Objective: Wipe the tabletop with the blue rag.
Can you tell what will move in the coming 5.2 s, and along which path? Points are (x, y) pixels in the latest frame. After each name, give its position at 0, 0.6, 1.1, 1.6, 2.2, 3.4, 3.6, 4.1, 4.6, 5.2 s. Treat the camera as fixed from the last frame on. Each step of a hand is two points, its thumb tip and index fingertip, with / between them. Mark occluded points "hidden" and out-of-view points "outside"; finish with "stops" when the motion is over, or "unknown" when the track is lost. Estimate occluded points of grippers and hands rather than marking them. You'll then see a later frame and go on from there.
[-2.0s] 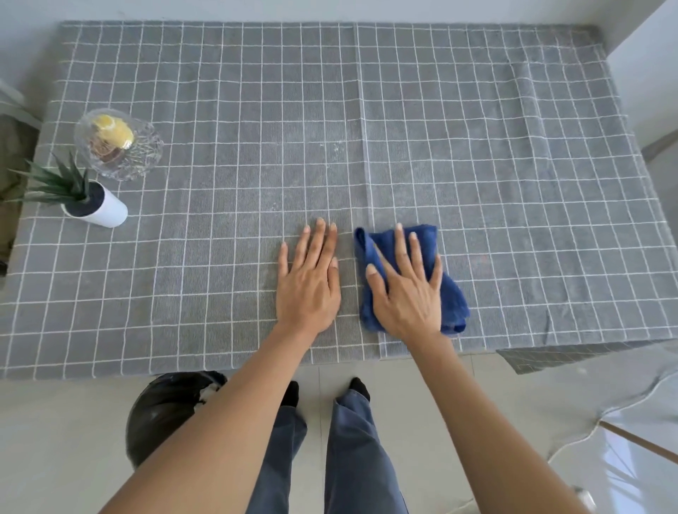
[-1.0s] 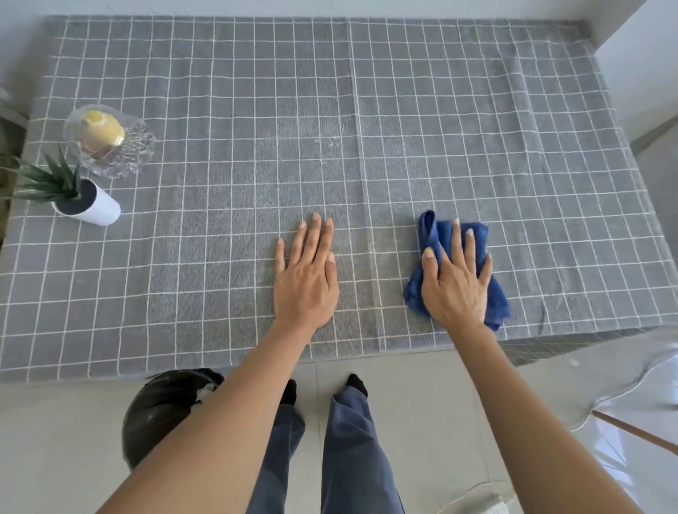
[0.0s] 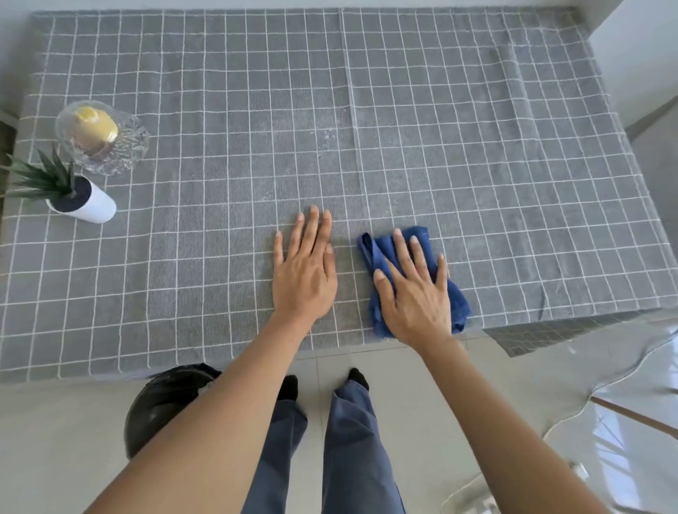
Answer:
blue rag: (411, 282) (425, 291) (428, 298) (407, 294) (374, 286) (383, 288) (435, 278) (382, 235) (426, 232) (418, 233)
left hand: (325, 246)/(320, 212) (326, 247)/(320, 212) (325, 247)/(321, 213) (325, 245)/(319, 211) (292, 250)/(286, 214) (292, 249)/(286, 214) (292, 249)/(286, 214) (309, 211)/(302, 179) stops
right hand: (383, 273)/(385, 243) (393, 285)/(392, 255) (398, 289)/(396, 258) (377, 284)/(378, 253) (341, 276)/(342, 244) (353, 279)/(355, 245) (410, 263)/(424, 236) (353, 220)/(360, 192) (398, 213)/(406, 190) (390, 217)/(396, 192)

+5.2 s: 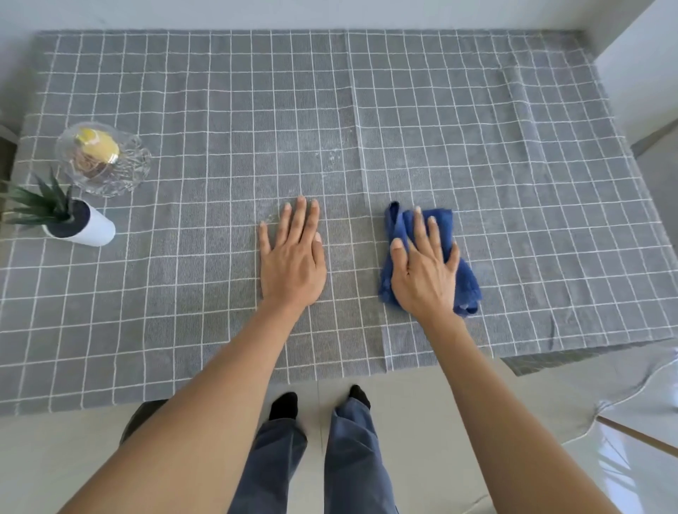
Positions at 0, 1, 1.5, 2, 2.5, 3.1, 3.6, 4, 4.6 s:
blue rag: (426, 259) (465, 254) (407, 241) (325, 234) (317, 230) (304, 240) (310, 238) (303, 242) (320, 230)
left hand: (313, 234)/(307, 200) (313, 235)/(306, 200) (276, 226)/(265, 192) (223, 212)/(217, 178) stops
right hand: (397, 242)/(403, 216) (445, 235)/(457, 211) (380, 224)/(385, 200) (290, 224)/(293, 197) (282, 219)/(286, 194) (267, 234)/(267, 208) (276, 233)/(274, 206) (268, 236)/(268, 210) (292, 220)/(292, 194)

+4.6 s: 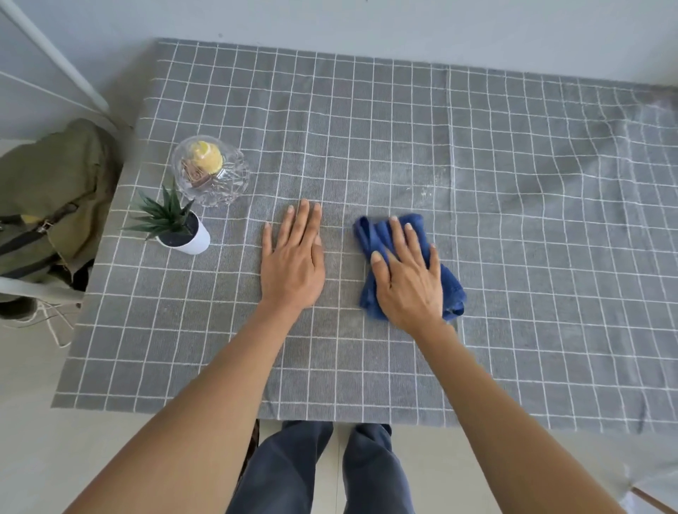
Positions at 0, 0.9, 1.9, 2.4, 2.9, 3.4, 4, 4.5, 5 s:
blue rag: (406, 268) (465, 243) (466, 208) (466, 209) (454, 212) (435, 217) (467, 215) (456, 218) (441, 237)
left hand: (314, 236)/(311, 203) (333, 221)/(327, 189) (374, 186)/(371, 155) stops
right hand: (381, 254)/(381, 227) (447, 222)/(460, 202) (442, 186)/(448, 170) (443, 187)/(446, 172) (429, 191)/(428, 176) (410, 202)/(406, 185) (449, 192)/(450, 182) (432, 198)/(435, 185) (414, 221)/(415, 201)

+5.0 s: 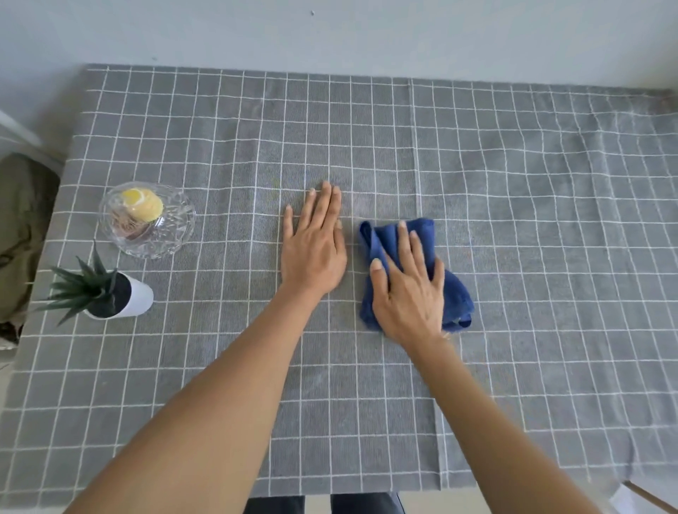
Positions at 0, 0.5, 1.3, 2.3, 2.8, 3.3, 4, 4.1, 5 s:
blue rag: (410, 276) (420, 283) (422, 269) (452, 226) (450, 222) (423, 234) (423, 267) (390, 285) (394, 352)
left hand: (335, 221)/(331, 186) (335, 222)/(331, 186) (335, 220)/(331, 185) (335, 221)/(330, 186) (335, 221)/(330, 187) (335, 222)/(331, 187) (304, 245)/(299, 210) (275, 268)/(269, 232) (254, 287)/(249, 249)
right hand: (379, 261)/(381, 235) (394, 268)/(395, 245) (400, 248)/(402, 228) (436, 200)/(444, 186) (435, 196)/(442, 185) (399, 216)/(406, 193) (394, 251)/(399, 227) (355, 272)/(360, 243) (366, 335)/(382, 300)

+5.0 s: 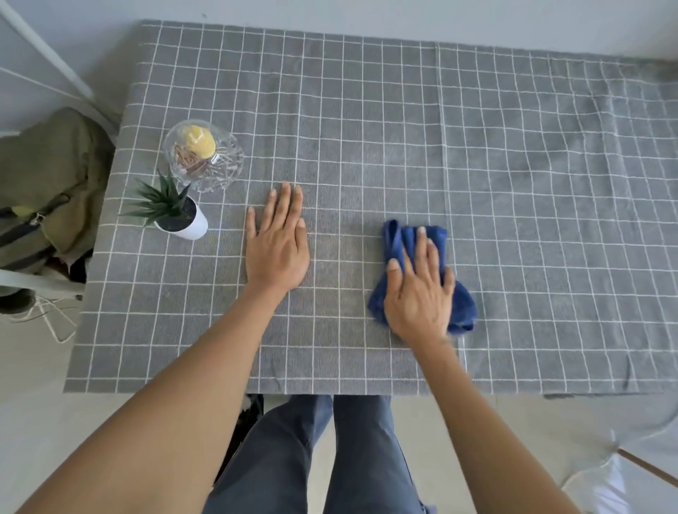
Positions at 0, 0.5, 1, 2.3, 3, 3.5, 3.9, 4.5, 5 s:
blue rag: (421, 278) (391, 276) (417, 278) (414, 266) (527, 266) (677, 286) outside outside outside
left hand: (296, 220)/(291, 187) (297, 220)/(293, 186) (302, 254)/(295, 218) (391, 303)/(395, 258) (474, 240)/(502, 179) (635, 251)/outside outside (652, 337)/outside (675, 357)/(672, 311)
right hand: (396, 262)/(410, 234) (365, 265)/(372, 236) (378, 264)/(394, 232) (450, 303)/(444, 259) (590, 257)/(595, 197) outside outside outside outside

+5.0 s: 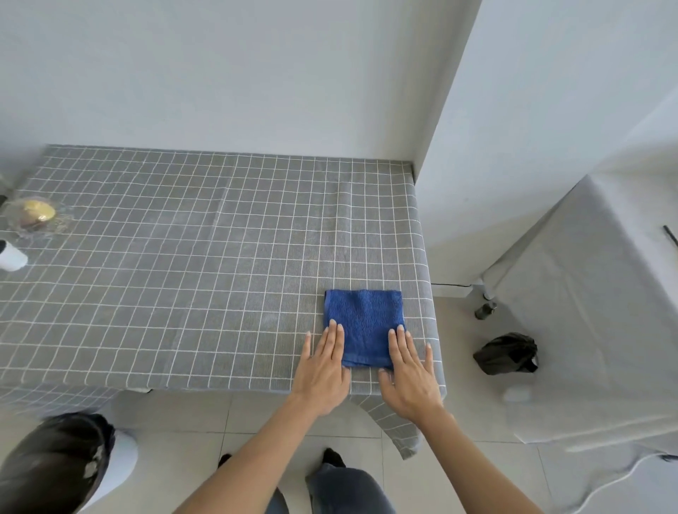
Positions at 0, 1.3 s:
left hand: (344, 360)/(336, 321) (353, 322)/(345, 293)
right hand: (385, 365)/(395, 325) (380, 317)/(387, 293)

